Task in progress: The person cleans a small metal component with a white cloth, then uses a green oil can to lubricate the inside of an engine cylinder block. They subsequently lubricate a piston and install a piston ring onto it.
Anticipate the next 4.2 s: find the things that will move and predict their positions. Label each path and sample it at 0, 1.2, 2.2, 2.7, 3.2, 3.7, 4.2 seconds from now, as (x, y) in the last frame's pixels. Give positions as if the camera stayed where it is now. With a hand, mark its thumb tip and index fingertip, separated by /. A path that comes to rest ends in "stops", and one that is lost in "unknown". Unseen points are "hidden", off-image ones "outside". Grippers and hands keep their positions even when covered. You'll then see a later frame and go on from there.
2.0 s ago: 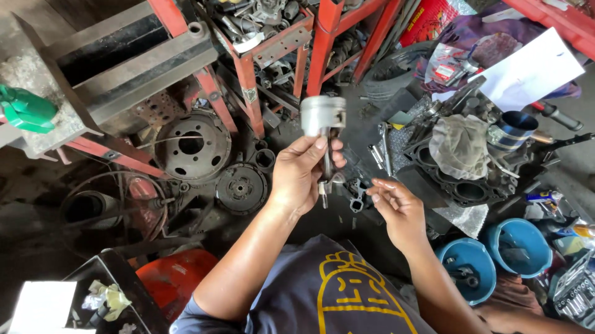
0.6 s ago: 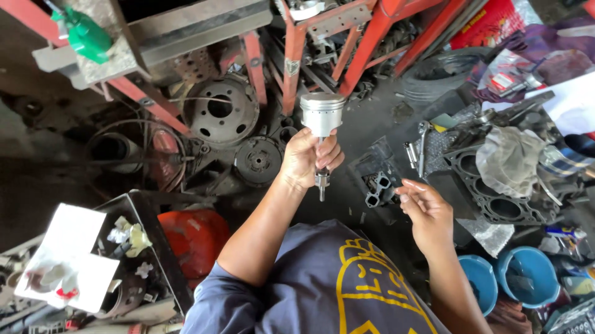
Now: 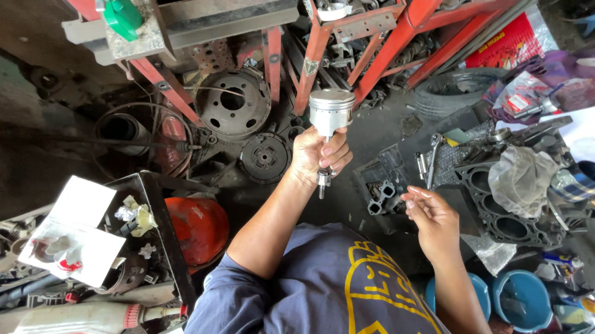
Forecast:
silver piston with connecting rod: (329, 126) (360, 118) (380, 119) (382, 117) (385, 116) (338, 146) (262, 150)
left hand: (321, 129)/(344, 125) (350, 121)/(365, 122) (380, 148)/(378, 115) (380, 143)/(386, 111) (381, 141)/(387, 112) (336, 140)/(342, 144) (262, 148)/(268, 148)
right hand: (408, 204)/(409, 189) (386, 187)/(384, 172) (382, 175)/(392, 164) (392, 163)/(394, 154) (396, 159)/(398, 151) (372, 176)/(377, 160) (354, 152)/(341, 141)

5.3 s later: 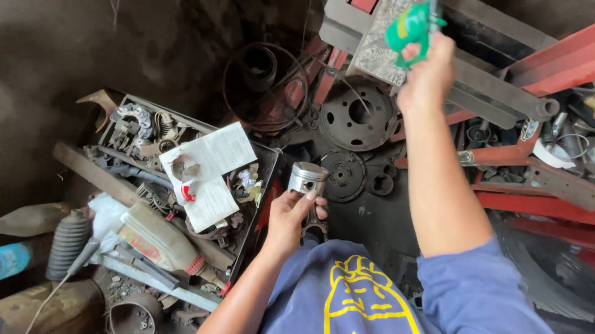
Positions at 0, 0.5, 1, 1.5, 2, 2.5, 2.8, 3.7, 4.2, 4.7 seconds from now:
silver piston with connecting rod: (308, 193) (341, 204) (362, 211) (365, 207) (365, 208) (369, 210) stops
green oil can: (412, 29) (474, 252) (462, 269) (463, 264) (464, 266) (467, 267) (467, 268) (467, 267) (467, 268) (475, 269)
left hand: (311, 195)/(317, 192) (343, 200)/(348, 207) (365, 202)/(368, 215) (370, 200)/(372, 213) (371, 201)/(372, 214) (373, 202)/(375, 216) stops
right hand: (442, 37)/(427, 32) (548, 292)/(521, 292) (510, 317)/(493, 306) (506, 312)/(498, 295) (512, 315)/(496, 310) (507, 314)/(494, 304) (504, 314)/(497, 304) (505, 315)/(498, 301) (505, 315)/(496, 303) (533, 322)/(511, 317)

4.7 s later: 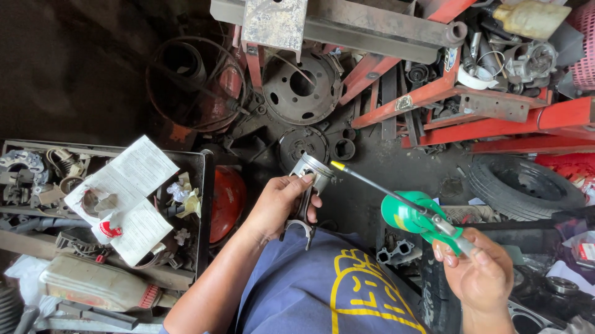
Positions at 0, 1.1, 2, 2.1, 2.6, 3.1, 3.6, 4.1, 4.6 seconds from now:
green oil can: (417, 216) (410, 222) (417, 228) (416, 229) (411, 228) (411, 227) (413, 225) (410, 225) (416, 227)
left hand: (306, 179)/(314, 192) (309, 182)/(318, 196) (309, 188)/(317, 199) (309, 189)/(317, 199) (309, 188)/(318, 199) (309, 187)/(318, 199) (308, 182)/(318, 199) (294, 180)/(307, 197) (314, 198)/(314, 197)
right hand: (478, 251)/(460, 252) (455, 261)/(441, 254) (466, 272)/(451, 263) (467, 273)/(450, 264) (455, 268)/(442, 258) (451, 267)/(443, 253) (458, 267)/(446, 260) (446, 262)/(436, 258) (463, 268)/(451, 260)

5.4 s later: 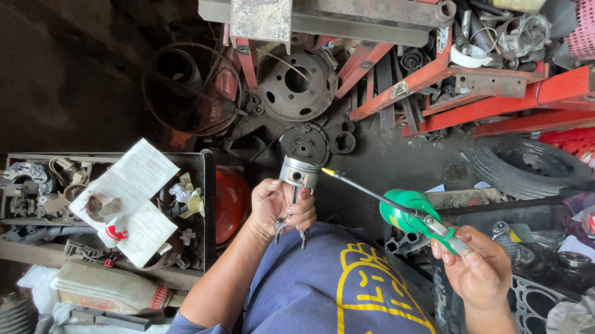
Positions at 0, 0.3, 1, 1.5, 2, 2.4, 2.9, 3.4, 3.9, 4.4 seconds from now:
right hand: (471, 254)/(453, 245) (464, 252)/(446, 242) (455, 250)/(442, 237) (455, 250)/(444, 237) (459, 251)/(446, 236) (462, 252)/(447, 239) (478, 250)/(458, 246) (477, 256)/(459, 251) (472, 255)/(457, 234) (474, 255)/(460, 232)

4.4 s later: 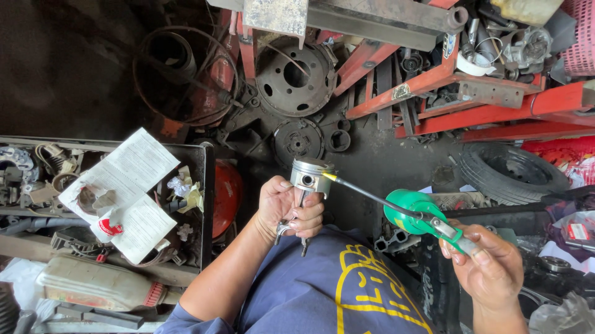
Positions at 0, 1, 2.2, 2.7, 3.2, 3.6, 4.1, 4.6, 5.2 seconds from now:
left hand: (285, 183)/(301, 201) (297, 186)/(313, 200) (324, 193)/(320, 205) (325, 195)/(318, 197) (326, 193)/(311, 200) (327, 194)/(308, 198) (323, 193)/(302, 183) stops
right hand: (480, 257)/(467, 234) (472, 252)/(458, 239) (471, 253)/(460, 238) (466, 250)/(453, 240) (462, 248)/(452, 236) (460, 248)/(450, 236) (463, 250)/(450, 239) (465, 251)/(450, 238) (460, 248)/(450, 239)

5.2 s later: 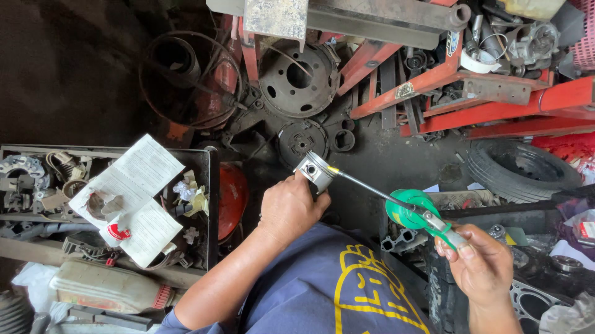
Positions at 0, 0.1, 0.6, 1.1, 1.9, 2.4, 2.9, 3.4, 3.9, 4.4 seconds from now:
silver piston with connecting rod: (306, 183) (306, 183) (304, 179) (302, 175) (303, 175) (303, 175) (301, 173) (300, 173) (317, 168) (312, 183)
left hand: (322, 193)/(300, 182) (321, 193)/(300, 182) (316, 193)/(299, 179) (305, 180)/(299, 172) (301, 179)/(301, 173) (301, 178)/(301, 171) (300, 175)/(298, 173) (308, 187)/(297, 172) (306, 159)/(330, 172) (291, 155)/(316, 186)
right hand: (462, 248)/(452, 239) (462, 248)/(453, 239) (462, 245)/(450, 241) (464, 247)/(450, 241) (459, 244)/(448, 236) (458, 241)/(447, 236) (456, 243)/(447, 238) (460, 241)/(449, 236) (483, 244)/(464, 245) (475, 244)/(457, 246)

